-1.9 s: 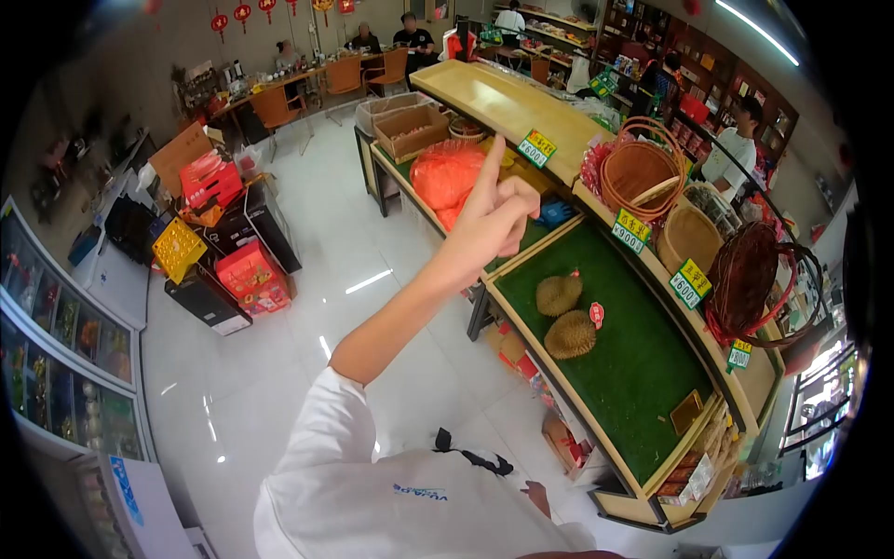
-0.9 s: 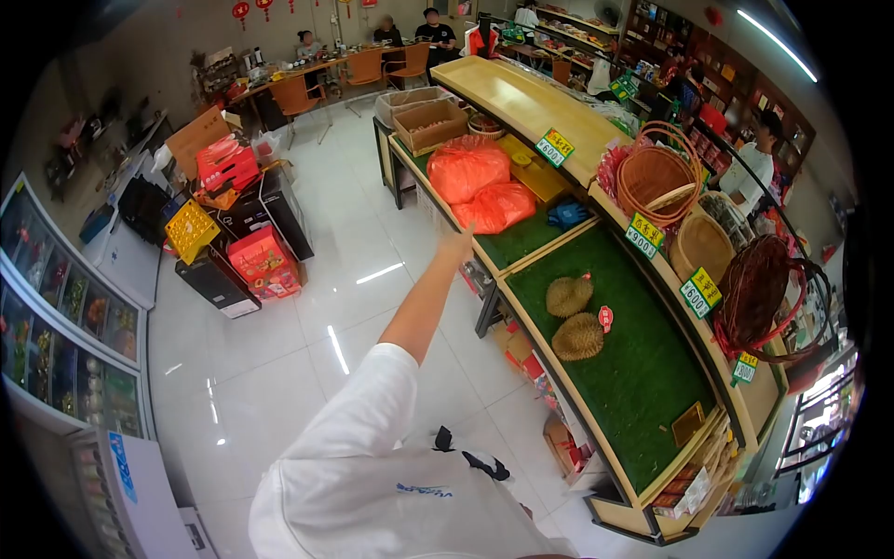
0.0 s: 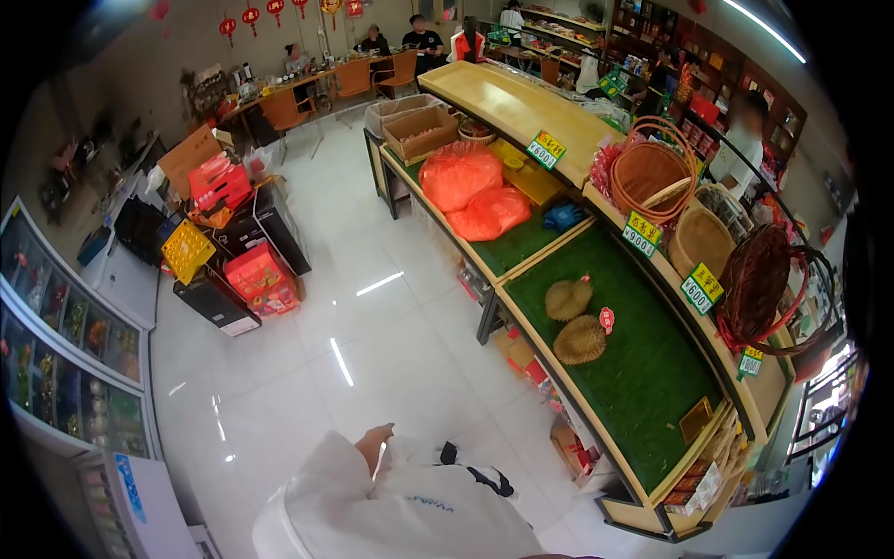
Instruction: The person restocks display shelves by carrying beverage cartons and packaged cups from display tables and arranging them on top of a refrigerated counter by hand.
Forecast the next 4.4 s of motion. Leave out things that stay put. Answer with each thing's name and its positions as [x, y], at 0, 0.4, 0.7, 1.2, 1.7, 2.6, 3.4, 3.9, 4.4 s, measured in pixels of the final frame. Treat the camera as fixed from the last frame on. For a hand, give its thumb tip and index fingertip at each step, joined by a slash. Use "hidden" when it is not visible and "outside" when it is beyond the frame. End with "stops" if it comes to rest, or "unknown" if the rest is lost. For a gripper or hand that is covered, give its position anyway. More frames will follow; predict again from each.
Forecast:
left hand: [395, 438]/[397, 423] [398, 423]/[403, 408] [397, 423]/[404, 406] [400, 419]/[405, 404] [403, 425]/[407, 412] [403, 432]/[406, 421] [409, 428]/[414, 420] stops
right hand: [505, 526]/[510, 520] [517, 513]/[515, 513] [520, 515]/[516, 515] [599, 430]/[599, 423] [758, 429]/[802, 345] [800, 367]/[832, 300] unknown

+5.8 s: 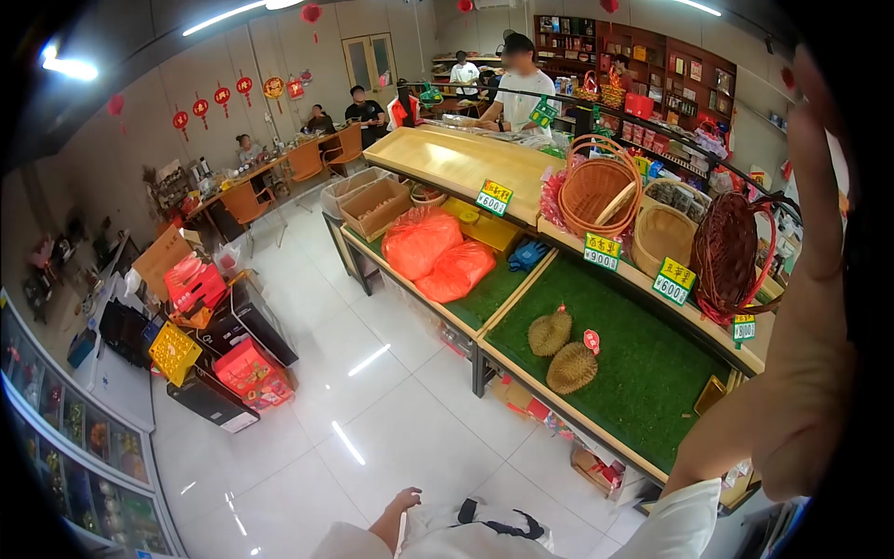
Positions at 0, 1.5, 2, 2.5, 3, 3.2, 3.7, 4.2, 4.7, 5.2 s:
blue and red coconut juice carton: hidden hidden hidden [724, 476] [724, 476] [724, 476] [724, 476] [724, 476] [726, 474] [741, 501]
left hand: [418, 498]/[423, 490] [413, 494]/[417, 486] [413, 494]/[418, 487] [420, 488]/[426, 480] [444, 488]/[448, 483] [465, 473]/[470, 471] [553, 507]/[554, 502] [666, 516]/[670, 508] [736, 478]/[733, 458] [758, 505]/[750, 496]

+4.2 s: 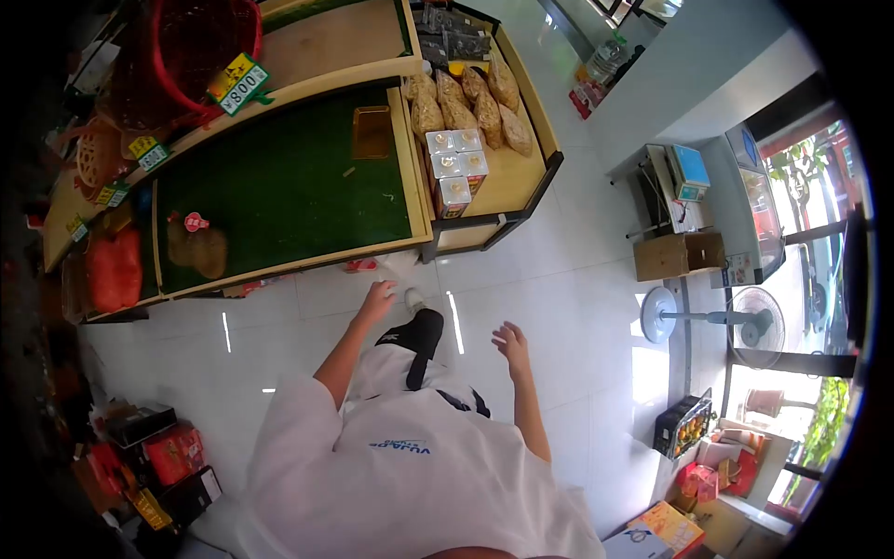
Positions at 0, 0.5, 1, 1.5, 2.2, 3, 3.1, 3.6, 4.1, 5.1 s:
blue and red coconut juice carton: [453, 197] [454, 193] [497, 219] [581, 427] [537, 540] outside outside outside stops
left hand: [396, 297]/[396, 284] [473, 190]/[439, 176] [516, 223]/[479, 223] [607, 454]/[589, 456] outside outside outside outside outside outside
right hand: [506, 329]/[505, 323] [477, 184]/[468, 194] [520, 189]/[508, 199] [558, 404]/[551, 407] [508, 538]/[511, 536] outside outside outside stops

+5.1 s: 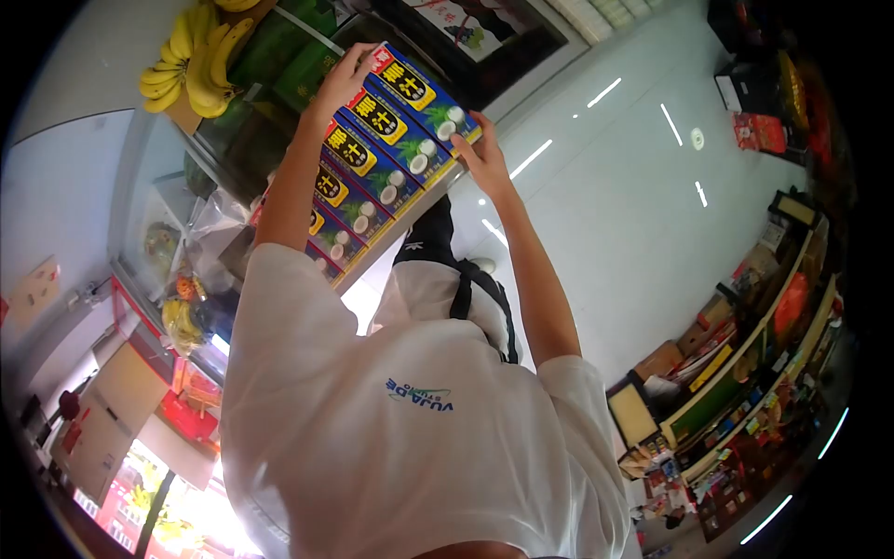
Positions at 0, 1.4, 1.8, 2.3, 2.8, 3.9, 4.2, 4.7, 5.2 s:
blue and red coconut juice carton: hidden hidden hidden [654, 451] [654, 451] [651, 457] [649, 464] [676, 459] [684, 431]
left hand: [375, 59]/[379, 49] [644, 225]/[635, 215] [666, 422]/[666, 418] [652, 397]/[652, 388] [658, 390]/[656, 385] [653, 462]/[657, 460] [648, 464]/[654, 463] [670, 462]/[682, 455] [688, 439]/[688, 426]
right hand: [456, 140]/[473, 116] [622, 412]/[621, 404] [553, 424]/[548, 420] [574, 459]/[571, 454] [589, 460]/[584, 456] [652, 462]/[654, 457] [652, 471]/[654, 467] [683, 471]/[682, 463] [681, 448]/[692, 430]

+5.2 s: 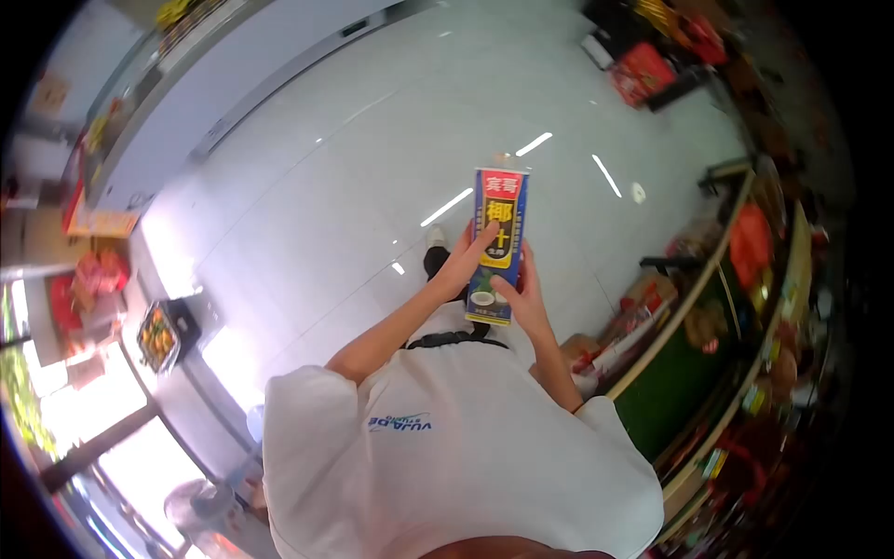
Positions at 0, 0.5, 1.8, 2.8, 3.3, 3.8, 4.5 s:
blue and red coconut juice carton: [496, 246] [396, 116] outside outside outside outside hidden
left hand: [492, 230]/[499, 229] [382, 115]/[368, 116] [228, 0]/outside [225, 6]/outside [226, 4]/outside [220, 11]/outside outside
right hand: [496, 283]/[519, 241] [400, 117]/[394, 117] outside outside outside outside [290, 123]/[289, 128]

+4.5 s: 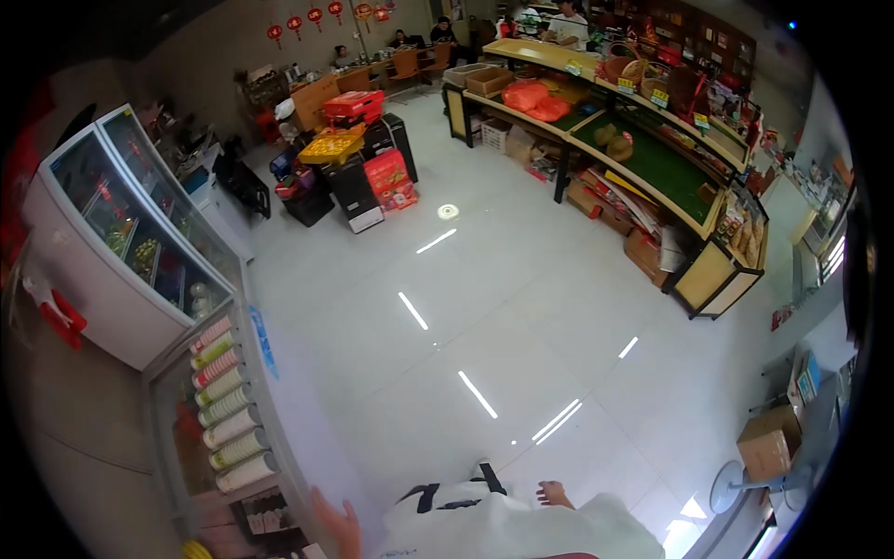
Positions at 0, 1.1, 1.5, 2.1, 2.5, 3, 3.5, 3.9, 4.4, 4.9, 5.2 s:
left hand: [348, 506]/[319, 494] [426, 349]/[422, 352] [503, 286]/[501, 287] [516, 281]/[510, 287] [529, 245]/[524, 252] [620, 216]/[618, 219] [663, 229]/[660, 231] [688, 233]/[686, 235] [719, 223]/[720, 225] [734, 226]/[727, 218] [733, 229]/[726, 223]
right hand: [539, 484]/[538, 487] [582, 357]/[580, 359] [595, 383]/[592, 387] [649, 294]/[646, 298] [661, 281]/[659, 288] [659, 314]/[654, 321] [716, 288]/[711, 294] [726, 249]/[722, 255] [738, 229]/[732, 235] [729, 228]/[723, 226] [731, 229]/[724, 230]

